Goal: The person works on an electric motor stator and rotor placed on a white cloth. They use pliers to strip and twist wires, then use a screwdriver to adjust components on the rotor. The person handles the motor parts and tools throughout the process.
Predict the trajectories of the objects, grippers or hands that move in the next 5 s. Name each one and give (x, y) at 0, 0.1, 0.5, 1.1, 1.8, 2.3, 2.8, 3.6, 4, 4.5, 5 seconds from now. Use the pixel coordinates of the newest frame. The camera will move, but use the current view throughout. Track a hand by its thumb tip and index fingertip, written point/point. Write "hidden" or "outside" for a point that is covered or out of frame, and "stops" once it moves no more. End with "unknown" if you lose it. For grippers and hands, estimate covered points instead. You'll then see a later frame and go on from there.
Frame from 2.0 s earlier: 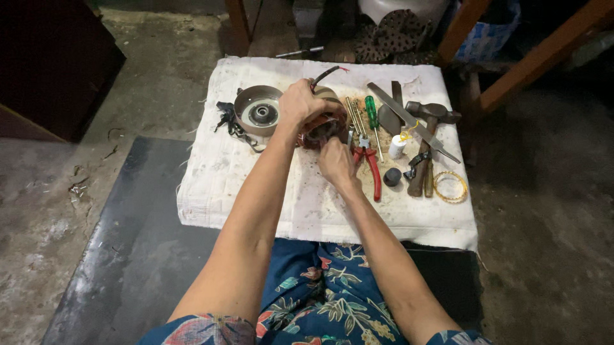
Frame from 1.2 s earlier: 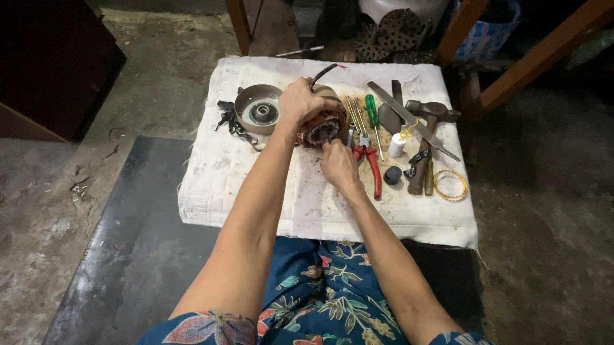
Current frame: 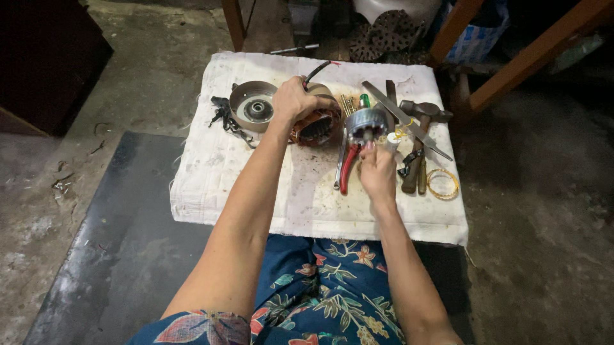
motor stator with copper windings: (315, 116) (314, 115) (315, 116) (316, 117) (315, 116) (316, 114) (311, 110) (319, 142) stops
metal rotor with shaft: (366, 126) (365, 121) (366, 113) (365, 115) (363, 114) (364, 116) (364, 110) stops
left hand: (334, 107)/(305, 93) (334, 106)/(304, 91) (335, 107)/(304, 91) (334, 107)/(304, 93) (335, 109)/(304, 92) (326, 112)/(304, 89) (311, 107)/(294, 91) (306, 112)/(312, 112) (297, 112)/(306, 121) (279, 120)/(296, 113) (289, 134)/(295, 122)
right hand: (370, 148)/(360, 159) (370, 139)/(361, 150) (368, 129)/(363, 139) (367, 124)/(365, 136) (365, 122)/(367, 136) (362, 134)/(375, 139) (334, 119)/(336, 79) (335, 129)/(336, 114) (330, 132)/(328, 110) (336, 115)/(336, 108) (318, 174)/(318, 152)

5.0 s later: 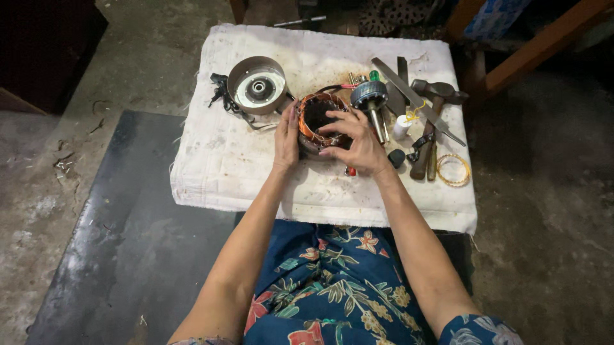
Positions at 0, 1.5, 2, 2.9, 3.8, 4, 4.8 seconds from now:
left hand: (292, 113)/(299, 100) (288, 116)/(298, 106) (291, 113)/(300, 102) (291, 112)/(299, 102) (317, 101)/(316, 89) stops
right hand: (322, 156)/(323, 133) (312, 145)/(316, 139) (308, 139)/(316, 126) (333, 99)/(343, 81) (328, 101)/(328, 91) stops

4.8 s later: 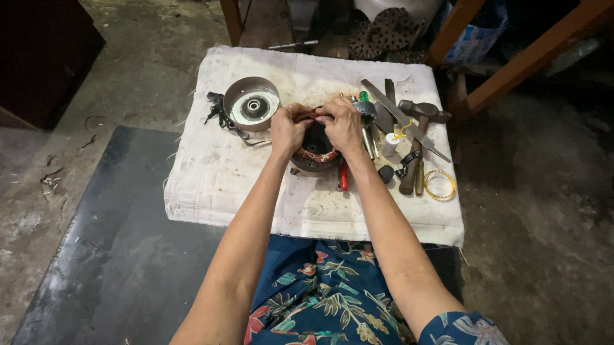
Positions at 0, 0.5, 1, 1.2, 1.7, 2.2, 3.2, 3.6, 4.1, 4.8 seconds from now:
motor stator with copper windings: (316, 143) (318, 140) (318, 137) (318, 136) (320, 135) (321, 131) (321, 141) stops
left hand: (310, 120)/(309, 109) (283, 108)/(293, 101) (289, 118)/(301, 109) (289, 118)/(301, 111) (311, 131)/(290, 126) (287, 128)/(295, 118) (303, 150)/(297, 120) (304, 149)/(296, 120) (305, 146)/(296, 119) (304, 147)/(305, 128)
right hand: (320, 118)/(320, 111) (323, 109)/(323, 105) (360, 105)/(329, 93) (358, 103)/(332, 93) (371, 122)/(346, 107) (389, 123)/(361, 102) (377, 118)/(360, 101) (362, 119)/(354, 99) (351, 142)/(360, 121) (345, 148)/(357, 127)

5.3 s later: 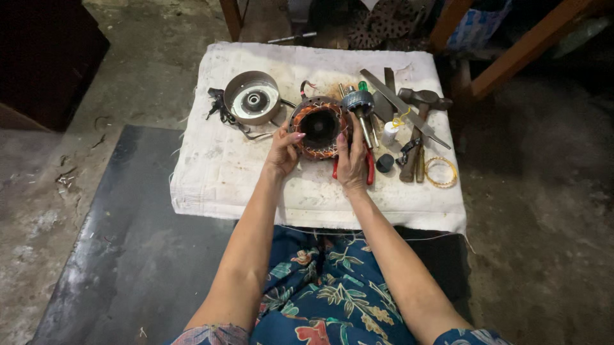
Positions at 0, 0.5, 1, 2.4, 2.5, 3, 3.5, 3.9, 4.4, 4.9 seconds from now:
left hand: (301, 135)/(301, 114) (303, 138)/(303, 114) (285, 122)/(300, 116) (301, 133)/(300, 115) stops
right hand: (341, 134)/(353, 113) (356, 134)/(356, 113) (356, 132)/(357, 115) (355, 107)/(356, 91) (344, 106)/(339, 95) (335, 111)/(331, 105) (334, 111)/(328, 106) (333, 111)/(329, 103) (331, 113)/(331, 101) (331, 119)/(322, 105)

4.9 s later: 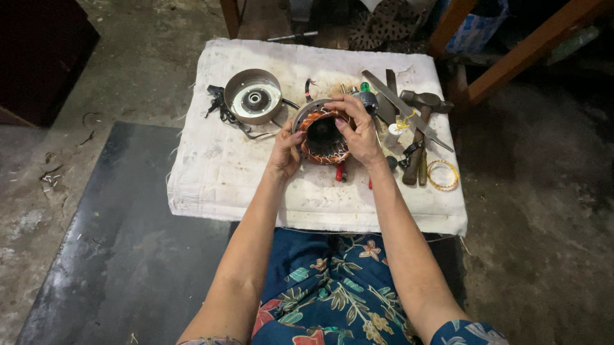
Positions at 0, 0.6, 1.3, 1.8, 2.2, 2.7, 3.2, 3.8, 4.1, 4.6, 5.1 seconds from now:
motor stator with copper windings: (323, 131) (324, 132) (318, 128) (320, 120) (318, 115) (320, 116) (316, 112) (318, 110) (316, 92) (302, 90) (327, 97)
metal rotor with shaft: (365, 102) (365, 102) (365, 102) (365, 102) (362, 103) (362, 103) (372, 90) (368, 111) (369, 118) (357, 126) (359, 126)
left hand: (304, 135)/(304, 114) (303, 135)/(304, 115) (297, 134)/(296, 113) (307, 134)/(296, 113) (304, 127)/(294, 118) (303, 118)/(304, 116) (296, 110)/(301, 111) (294, 101)/(296, 98) (291, 82)/(295, 82) (283, 82)/(287, 84) (309, 91)/(314, 93)
right hand: (337, 122)/(328, 108) (338, 124)/(331, 97) (336, 112)/(326, 89) (332, 107)/(322, 86) (364, 123)/(371, 113) (359, 124)/(366, 122) (373, 109)/(371, 119) (369, 127)/(363, 141) (370, 134)/(360, 145) (361, 142)/(351, 151) (360, 143)/(348, 152)

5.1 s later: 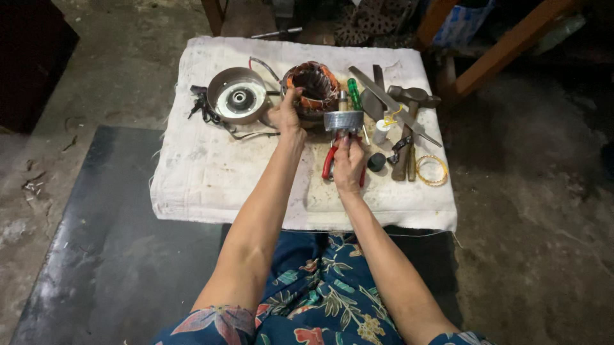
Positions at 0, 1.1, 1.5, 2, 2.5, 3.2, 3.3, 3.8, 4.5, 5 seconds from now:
metal rotor with shaft: (343, 121) (301, 145) (299, 140) (301, 141) (301, 140) (297, 134) stops
left hand: (293, 87)/(298, 89) (299, 139)/(290, 114) (312, 152)/(293, 116) (316, 151)/(295, 120) (316, 150)/(297, 119) (309, 137)/(292, 118) stops
right hand: (346, 138)/(335, 147) (314, 158)/(317, 149) (315, 154)/(323, 146) (318, 151)/(343, 128) (325, 154)/(332, 135) (317, 137)/(322, 140) (320, 137)/(328, 146) (328, 137)/(326, 137) (333, 137)/(334, 140) (319, 140)/(325, 143)

